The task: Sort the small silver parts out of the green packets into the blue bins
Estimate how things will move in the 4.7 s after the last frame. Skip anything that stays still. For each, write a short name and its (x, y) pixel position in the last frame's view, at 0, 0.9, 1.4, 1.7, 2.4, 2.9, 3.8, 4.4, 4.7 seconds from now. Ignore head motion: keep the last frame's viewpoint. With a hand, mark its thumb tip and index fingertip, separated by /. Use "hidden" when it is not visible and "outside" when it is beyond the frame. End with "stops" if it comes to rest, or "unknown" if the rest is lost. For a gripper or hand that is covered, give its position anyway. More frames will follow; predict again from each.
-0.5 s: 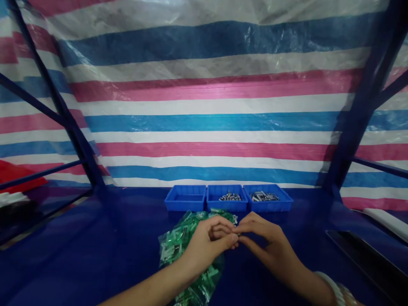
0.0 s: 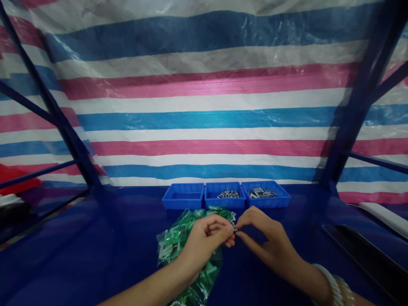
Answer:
small silver part: (235, 230) (227, 188) hidden hidden hidden hidden hidden hidden hidden
small silver part: hidden hidden (230, 242) (236, 243) (236, 232) (236, 232) hidden hidden hidden
left hand: (234, 226)/(234, 231) (228, 190)/(232, 185) (213, 220)/(224, 208) (218, 228)/(230, 218) (234, 242)/(237, 231) (236, 238)/(235, 232) (226, 195)/(231, 186) (221, 221)/(226, 214) (237, 235)/(230, 223)
right hand: (239, 231)/(236, 233) (238, 221)/(233, 223) (233, 244)/(219, 241) (239, 243)/(232, 252) (234, 238)/(237, 231) (238, 234)/(237, 234) (238, 226)/(229, 224) (236, 227)/(232, 225) (236, 230)/(234, 227)

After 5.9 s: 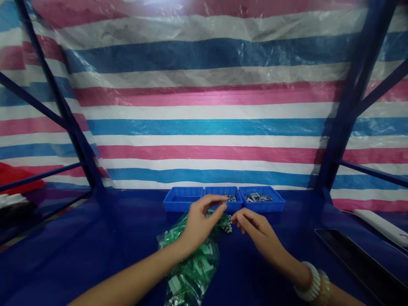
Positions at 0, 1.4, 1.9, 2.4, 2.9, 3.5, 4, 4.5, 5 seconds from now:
small silver part: hidden (230, 231) (229, 227) (225, 195) hidden hidden hidden hidden hidden
left hand: (225, 205)/(229, 200) (231, 235)/(229, 227) (231, 236)/(227, 227) (223, 197)/(227, 193) (217, 208)/(222, 200) (235, 229)/(234, 221) (235, 228)/(233, 223) (232, 224)/(230, 220) (222, 199)/(225, 188)
right hand: (236, 215)/(233, 224) (233, 235)/(230, 232) (230, 227)/(229, 235) (234, 218)/(230, 225) (232, 235)/(225, 237) (236, 227)/(234, 226) (240, 225)/(235, 225) (232, 220)/(233, 238) (234, 229)/(230, 228)

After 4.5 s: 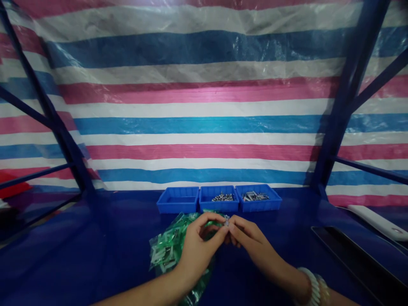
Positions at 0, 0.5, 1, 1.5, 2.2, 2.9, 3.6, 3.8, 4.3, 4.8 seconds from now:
small silver part: hidden (225, 228) (226, 233) (226, 231) (223, 190) hidden hidden hidden hidden hidden
left hand: (227, 226)/(225, 222) (218, 200)/(220, 188) (225, 242)/(227, 232) (227, 237)/(225, 230) (221, 193)/(227, 189) (224, 239)/(229, 224) (228, 235)/(229, 231) (226, 233)/(230, 229) (217, 197)/(222, 190) (220, 237)/(227, 225)
right hand: (227, 222)/(228, 240) (230, 231)/(226, 230) (226, 231)/(229, 232) (228, 228)/(229, 235) (234, 219)/(228, 215) (230, 225)/(228, 223) (229, 228)/(230, 240) (228, 226)/(230, 244) (236, 221)/(228, 219) (227, 230)/(227, 227)

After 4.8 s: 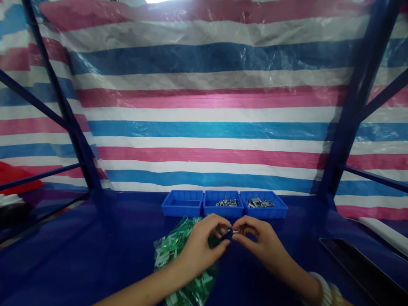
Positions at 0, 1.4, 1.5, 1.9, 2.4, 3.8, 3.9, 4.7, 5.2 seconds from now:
small silver part: (235, 232) (225, 197) (224, 191) hidden hidden hidden hidden hidden hidden
left hand: (225, 242)/(232, 230) (223, 199)/(227, 196) (222, 195)/(226, 190) (220, 220)/(229, 214) (221, 232)/(230, 230) (237, 246)/(229, 235) (235, 243)/(230, 236) (228, 197)/(235, 193) (217, 227)/(224, 223)
right hand: (232, 235)/(231, 233) (233, 232)/(231, 235) (235, 227)/(238, 237) (236, 236)/(229, 234) (236, 242)/(232, 240) (237, 236)/(233, 236) (235, 235)/(233, 239) (240, 226)/(228, 219) (239, 231)/(232, 231)

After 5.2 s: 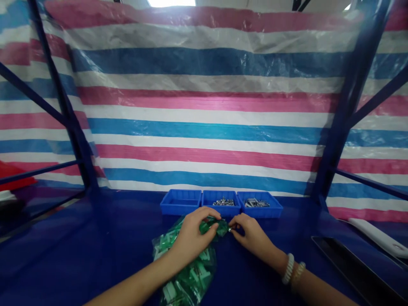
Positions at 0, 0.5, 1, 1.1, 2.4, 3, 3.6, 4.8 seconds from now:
clear bag of green packets: (187, 265) (187, 265) (187, 265) (187, 265) (188, 264) (190, 270) (186, 283) (188, 258)
small silver part: (230, 229) (238, 225) (229, 239) (230, 238) hidden hidden hidden hidden
left hand: (215, 225)/(222, 221) (217, 230)/(222, 227) (227, 243)/(230, 241) (227, 244)/(230, 240) (224, 234)/(230, 222) (210, 210)/(220, 207) (193, 245)/(216, 234) (232, 233)/(227, 227)
right hand: (236, 230)/(229, 229) (239, 225)/(241, 225) (229, 240)/(230, 244) (230, 239)/(232, 246) (243, 213)/(240, 214) (240, 223)/(231, 217) (242, 226)/(225, 224) (233, 235)/(232, 236)

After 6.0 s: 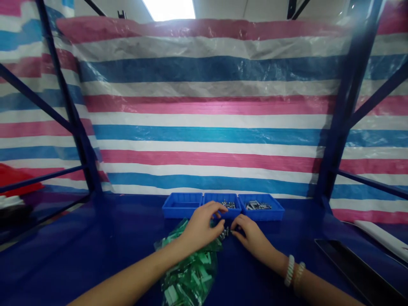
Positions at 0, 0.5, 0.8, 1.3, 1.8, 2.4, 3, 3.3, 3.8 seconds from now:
small silver part: hidden (230, 240) (230, 238) (231, 198) hidden hidden hidden hidden hidden
small silver part: hidden hidden hidden hidden hidden (233, 231) (234, 228) (230, 194) hidden
left hand: (220, 223)/(229, 214) (229, 244)/(229, 245) (231, 248)/(228, 234) (227, 201)/(235, 199) (215, 219)/(223, 212) (233, 235)/(233, 230) (233, 229)/(233, 229) (229, 198)/(233, 194) (223, 237)/(231, 231)
right hand: (235, 232)/(231, 232) (230, 242)/(226, 240) (231, 236)/(231, 243) (242, 217)/(237, 231) (232, 231)/(227, 232) (236, 233)/(233, 232) (233, 228)/(232, 244) (234, 240)/(228, 236) (235, 239)/(229, 237)

